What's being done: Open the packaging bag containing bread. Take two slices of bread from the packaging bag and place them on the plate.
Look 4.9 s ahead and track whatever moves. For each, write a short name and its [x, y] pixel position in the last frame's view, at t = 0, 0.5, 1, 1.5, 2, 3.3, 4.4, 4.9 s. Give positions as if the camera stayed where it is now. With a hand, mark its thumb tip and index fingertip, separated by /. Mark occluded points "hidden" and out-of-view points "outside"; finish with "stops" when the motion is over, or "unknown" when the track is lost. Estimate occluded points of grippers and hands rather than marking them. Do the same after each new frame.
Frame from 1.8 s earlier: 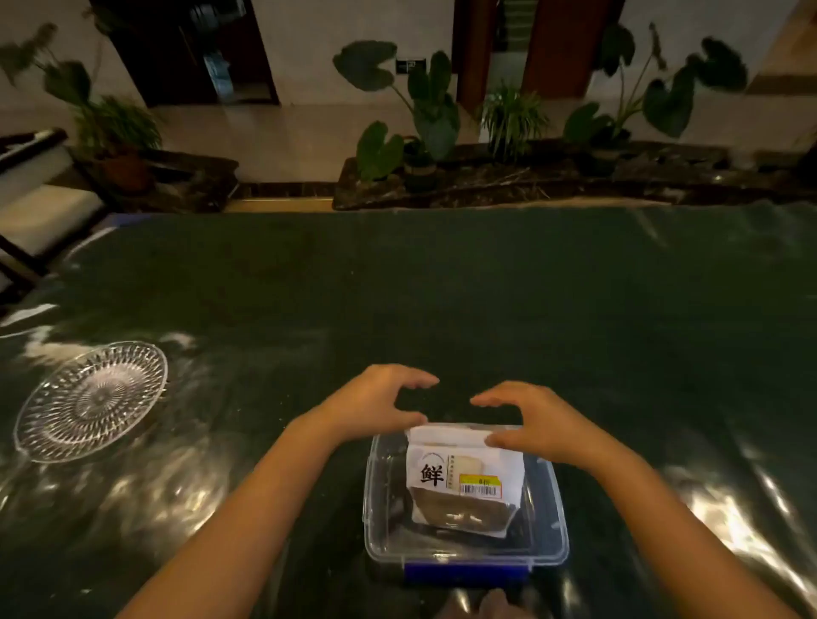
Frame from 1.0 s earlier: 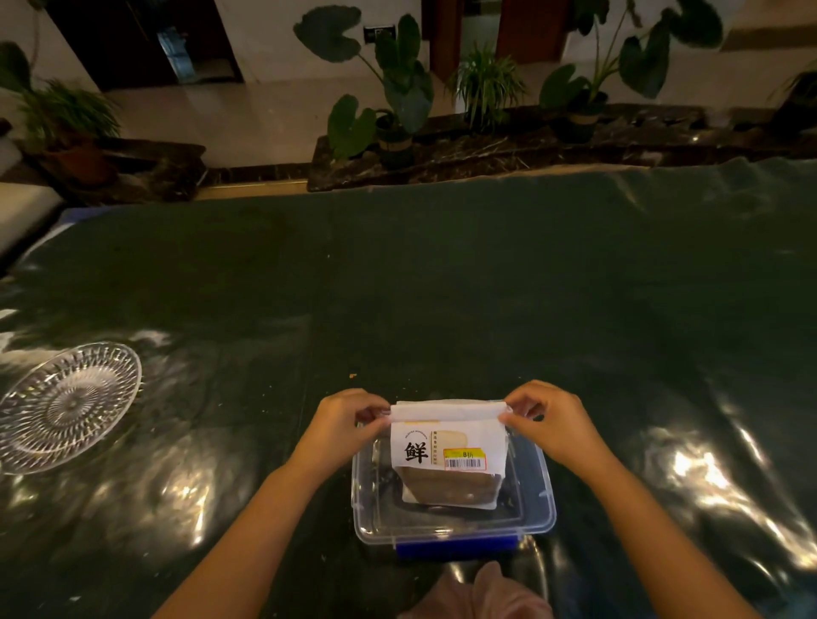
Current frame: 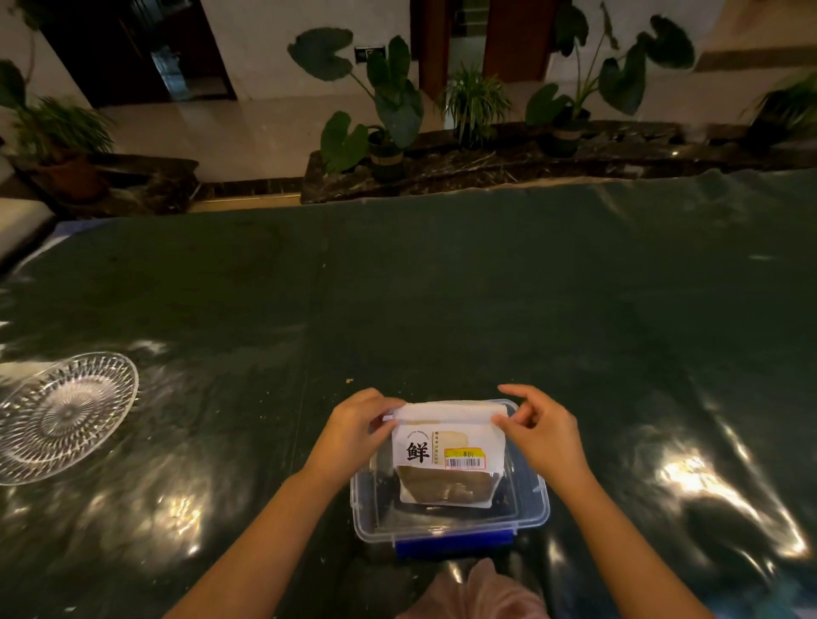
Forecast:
white paper bread bag: [448, 453] [446, 452] [444, 442] [445, 436] [445, 434] [452, 451] [447, 461] [445, 454]
left hand: [398, 419]/[408, 400] [397, 410]/[401, 398] [412, 406]/[415, 375] [414, 384]/[419, 372] [414, 371]/[417, 371] [422, 487]/[437, 460] [392, 411]/[393, 435] [393, 413]/[391, 439]
right hand: [495, 416]/[498, 387] [496, 428]/[491, 396] [487, 389]/[487, 387] [474, 379]/[473, 374] [471, 369]/[464, 366] [445, 403]/[439, 394] [422, 433]/[407, 412] [454, 433]/[455, 424]

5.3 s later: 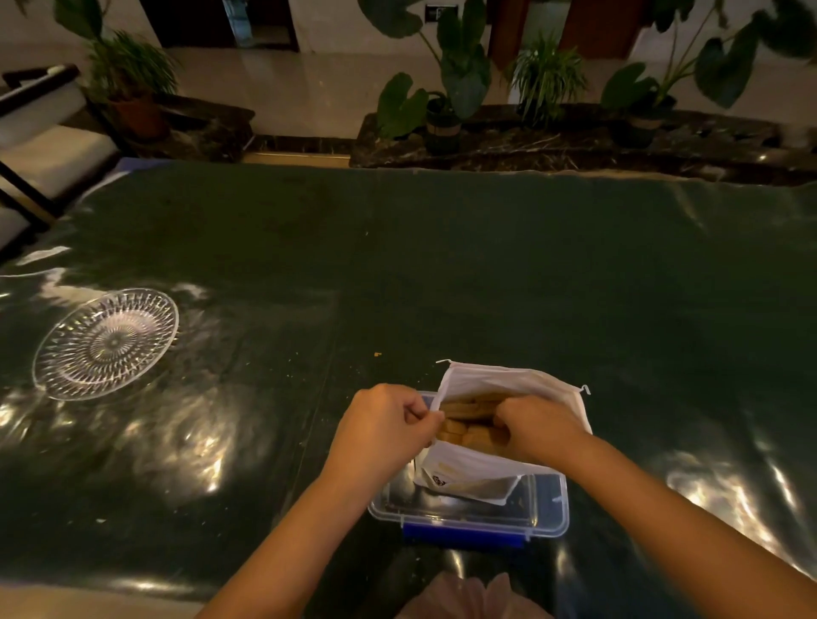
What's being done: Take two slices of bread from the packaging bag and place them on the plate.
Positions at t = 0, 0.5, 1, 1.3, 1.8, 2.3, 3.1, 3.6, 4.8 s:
white paper bread bag: [485, 459] [485, 461] [480, 448] [475, 425] stops
bread slice with pointed corner: hidden hidden [488, 371] [502, 330] [457, 264] outside [37, 285] [111, 265] [127, 276]
bread slice: [470, 437] [471, 436] [498, 411] [531, 378] [486, 322] outside [30, 311] [93, 290] [120, 296]
left hand: [442, 416]/[436, 436] [443, 425]/[447, 432] [425, 391]/[424, 363] [474, 395]/[449, 301] [427, 313]/[431, 276] outside [14, 325]/[13, 295] [82, 292]/[91, 273] [100, 295]/[104, 288]
right hand: [488, 434]/[499, 440] [482, 428]/[480, 429] [525, 388]/[518, 379] [538, 351]/[532, 337] [486, 285]/[466, 233] [75, 384]/[67, 343] [72, 306]/[83, 294] [120, 291]/[130, 284] [141, 295]/[153, 286]

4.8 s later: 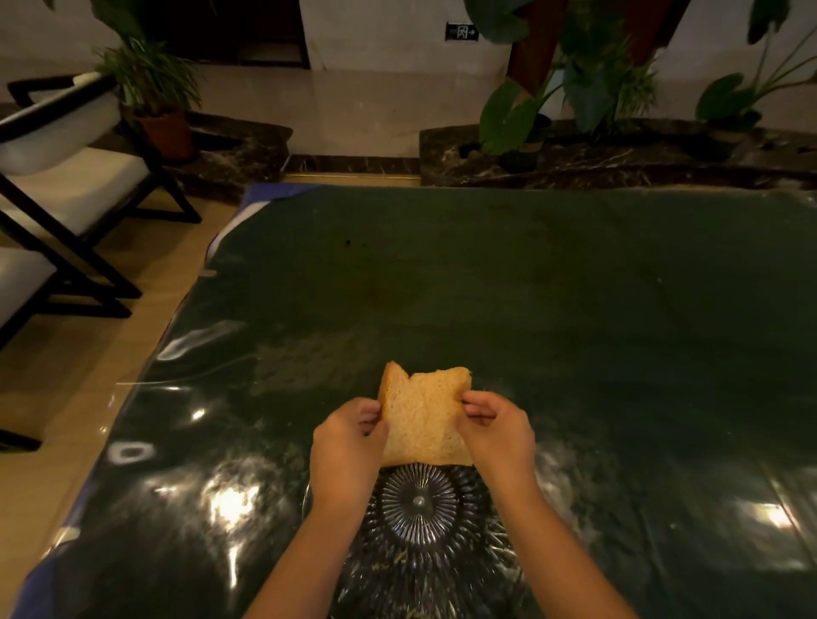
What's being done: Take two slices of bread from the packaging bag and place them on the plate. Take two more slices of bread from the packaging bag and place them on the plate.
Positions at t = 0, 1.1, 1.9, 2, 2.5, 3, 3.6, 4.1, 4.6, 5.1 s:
bread slice with pointed corner: [397, 374] [426, 390] stops
bread slice: [425, 419] [426, 460] stops
left hand: [385, 417]/[381, 402] [380, 448]/[379, 430] outside outside unknown
right hand: [453, 412]/[458, 391] [461, 448]/[464, 427] outside outside unknown

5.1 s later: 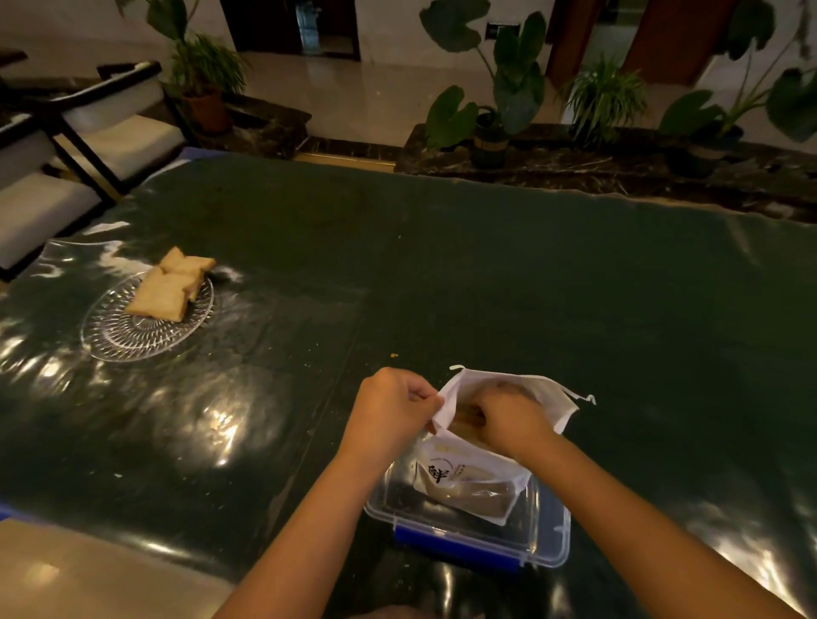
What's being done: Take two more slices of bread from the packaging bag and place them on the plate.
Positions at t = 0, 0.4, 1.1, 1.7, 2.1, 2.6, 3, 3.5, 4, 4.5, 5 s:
bread slice: hidden hidden [513, 346] [346, 250] [68, 293] outside [27, 273] [97, 276] [130, 290] [137, 297] [142, 292]
bread slice: [467, 426] [476, 423] [555, 396] [398, 295] [50, 349] outside [14, 293] [87, 288] [120, 304] [131, 312] [114, 312]
left hand: [444, 398]/[451, 408] [442, 397]/[451, 401] [503, 390]/[485, 302] [359, 287]/[357, 261] [68, 334]/[62, 313] outside [14, 292]/[35, 277] [83, 289]/[92, 274] [116, 304]/[127, 290] [120, 310]/[132, 294] [100, 311]/[109, 291]
right hand: [469, 427]/[477, 410] [480, 418]/[476, 408] [542, 355]/[530, 343] [441, 281]/[450, 206] [161, 328]/[154, 286] [40, 343]/[36, 310] [78, 298]/[86, 274] [124, 293]/[145, 276] [147, 309]/[158, 293] [155, 314]/[169, 302] [140, 314]/[152, 297]

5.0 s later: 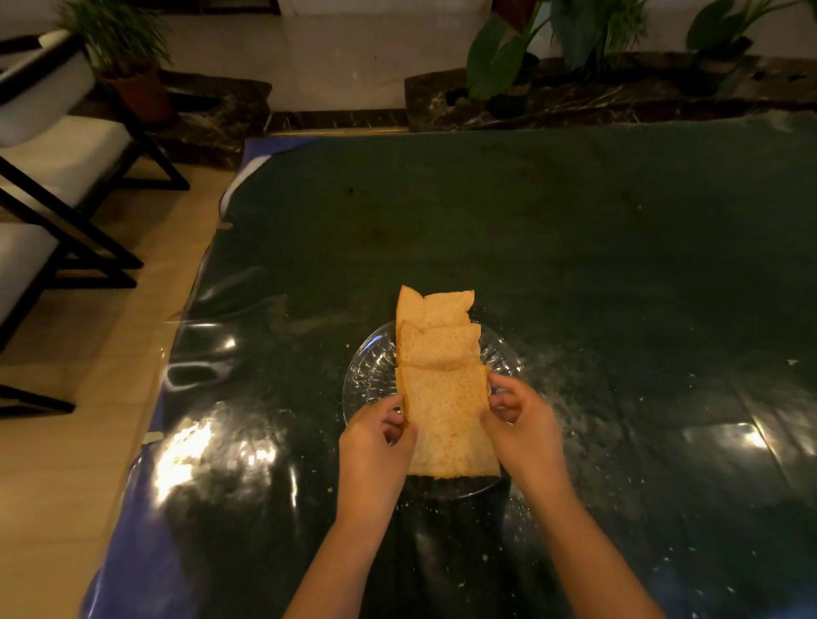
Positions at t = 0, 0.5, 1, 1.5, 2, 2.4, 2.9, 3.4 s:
bread slice: [449, 421] [447, 454] [450, 448] stops
left hand: [414, 425]/[408, 388] [409, 447]/[396, 419] [414, 422]/[416, 401] [416, 411]/[414, 394] [413, 417]/[412, 384] [408, 368]/[397, 355] [407, 366]/[410, 354] [405, 420]/[411, 411]
right hand: [479, 410]/[482, 377] [479, 433]/[479, 405] [480, 419]/[474, 395] [473, 402]/[470, 372] [473, 411]/[473, 375] [474, 373]/[478, 352] [477, 363]/[475, 352] [480, 413]/[476, 410]

